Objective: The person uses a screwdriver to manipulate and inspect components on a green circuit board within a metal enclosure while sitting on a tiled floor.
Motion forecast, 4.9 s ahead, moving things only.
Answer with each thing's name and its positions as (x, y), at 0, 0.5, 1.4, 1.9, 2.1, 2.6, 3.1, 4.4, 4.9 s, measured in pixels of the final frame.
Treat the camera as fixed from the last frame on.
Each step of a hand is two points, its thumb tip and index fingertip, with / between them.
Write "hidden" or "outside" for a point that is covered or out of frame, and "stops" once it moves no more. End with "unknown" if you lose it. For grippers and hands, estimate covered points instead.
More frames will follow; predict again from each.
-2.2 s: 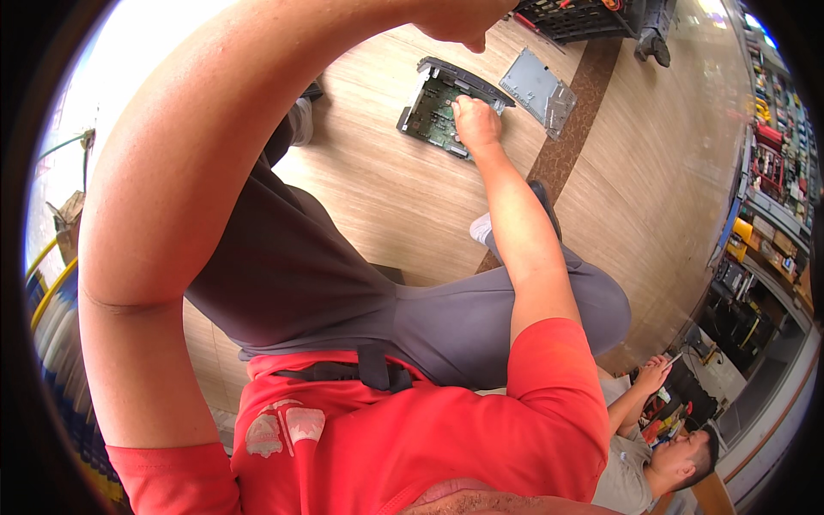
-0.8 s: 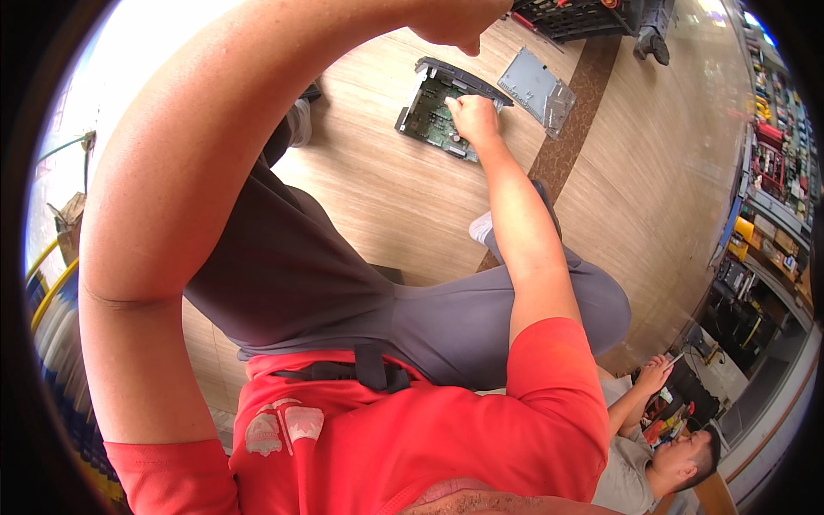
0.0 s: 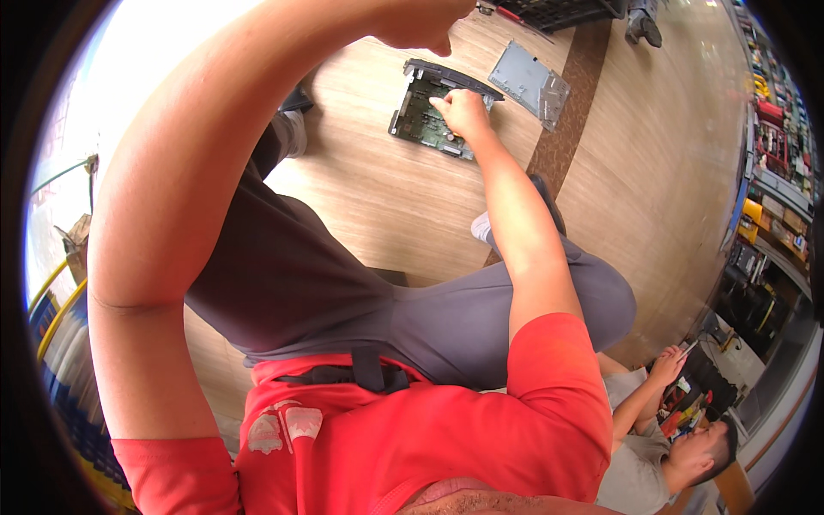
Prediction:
left hand: (434, 41)/(428, 23) (441, 48)/(443, 26) (424, 50)/(442, 20) (422, 49)/(441, 21) (425, 52)/(444, 22) (424, 52)/(445, 22) (423, 52)/(436, 21) stops

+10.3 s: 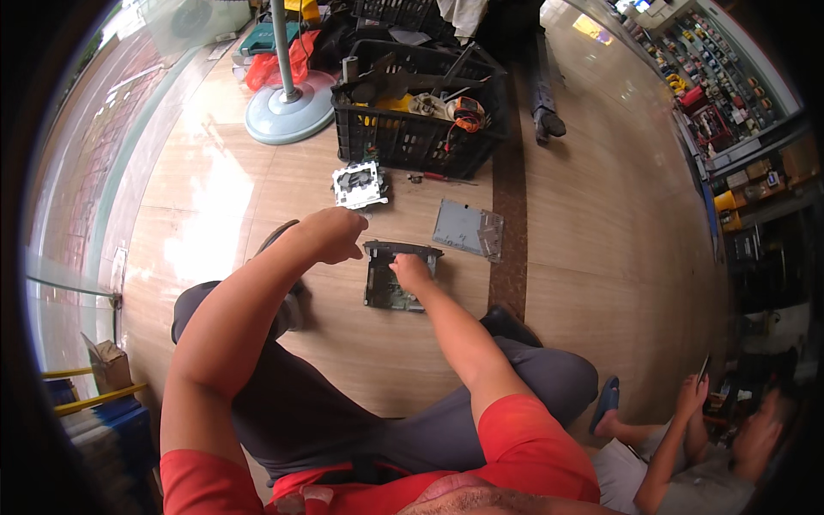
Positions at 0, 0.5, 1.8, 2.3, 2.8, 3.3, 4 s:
green-handled screwdriver: hidden hidden hidden (455, 219) (478, 247) stops
right hand: (389, 265)/(397, 266) (390, 265)/(398, 264) (394, 265)/(404, 265) (459, 222)/(460, 221) (474, 248)/(478, 242) stops

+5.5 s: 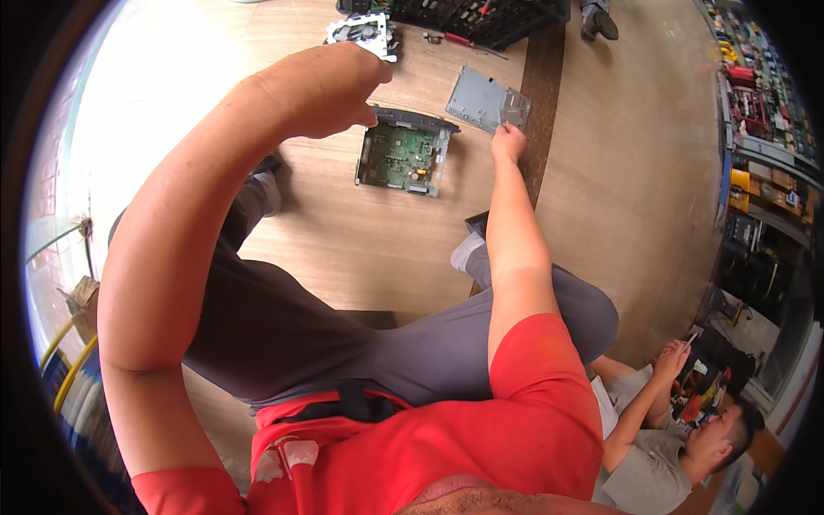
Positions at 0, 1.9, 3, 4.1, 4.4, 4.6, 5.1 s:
green-handled screwdriver: (503, 125) (533, 104) (531, 130) (547, 142) (548, 137) (556, 138) (537, 146)
left hand: (368, 114)/(369, 86) (445, 117)/(489, 59) (442, 118)/(446, 104) (417, 108)/(430, 106) (432, 109)/(447, 104) (433, 95)/(444, 99) (406, 71)/(422, 107)
right hand: (499, 125)/(505, 123) (562, 114)/(558, 100) (583, 163)/(575, 132) (599, 191)/(629, 158) (594, 190)/(616, 156) (604, 194)/(623, 160) (598, 194)/(608, 157)

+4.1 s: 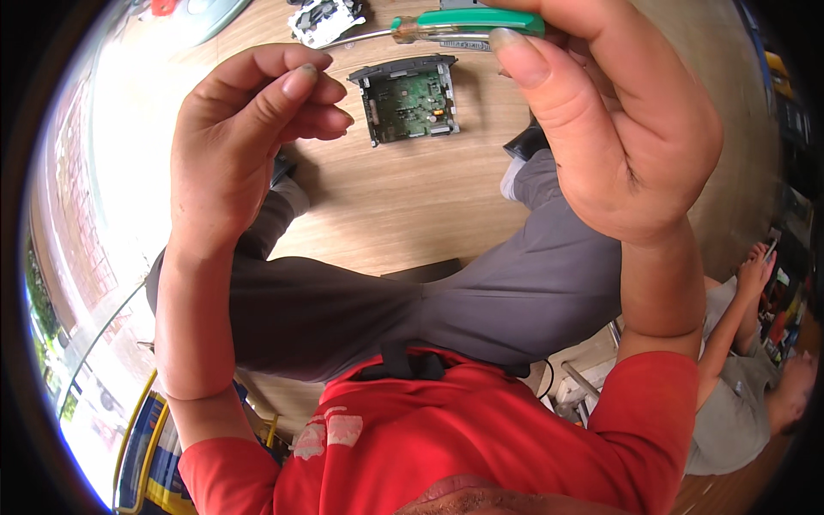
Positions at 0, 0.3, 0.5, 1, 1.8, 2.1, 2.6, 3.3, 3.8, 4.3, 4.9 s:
green-handled screwdriver: (431, 27) (441, 21) (456, 18) (443, 38) (426, 47) (415, 52) (422, 42) (443, 22) (412, 41) (388, 58) (382, 44)
left hand: (296, 75)/(324, 61) (318, 64)/(346, 48) (320, 51)/(346, 44) (293, 44)/(330, 64) (310, 42)/(342, 67) (312, 43)/(338, 64) (321, 49)/(341, 72) (317, 24)/(344, 54) (292, 27)/(319, 56) (280, 26)/(311, 50) (270, 36)/(301, 52)
right hand: (520, 49)/outside (522, 54)/outside (542, 53)/outside (538, 57)/(518, 2) (512, 72)/(501, 19) (496, 78)/(483, 30) (503, 53)/(488, 5) (520, 35)/(510, 2) (490, 63)/(485, 19) (458, 97)/(453, 53) (462, 85)/(464, 28)

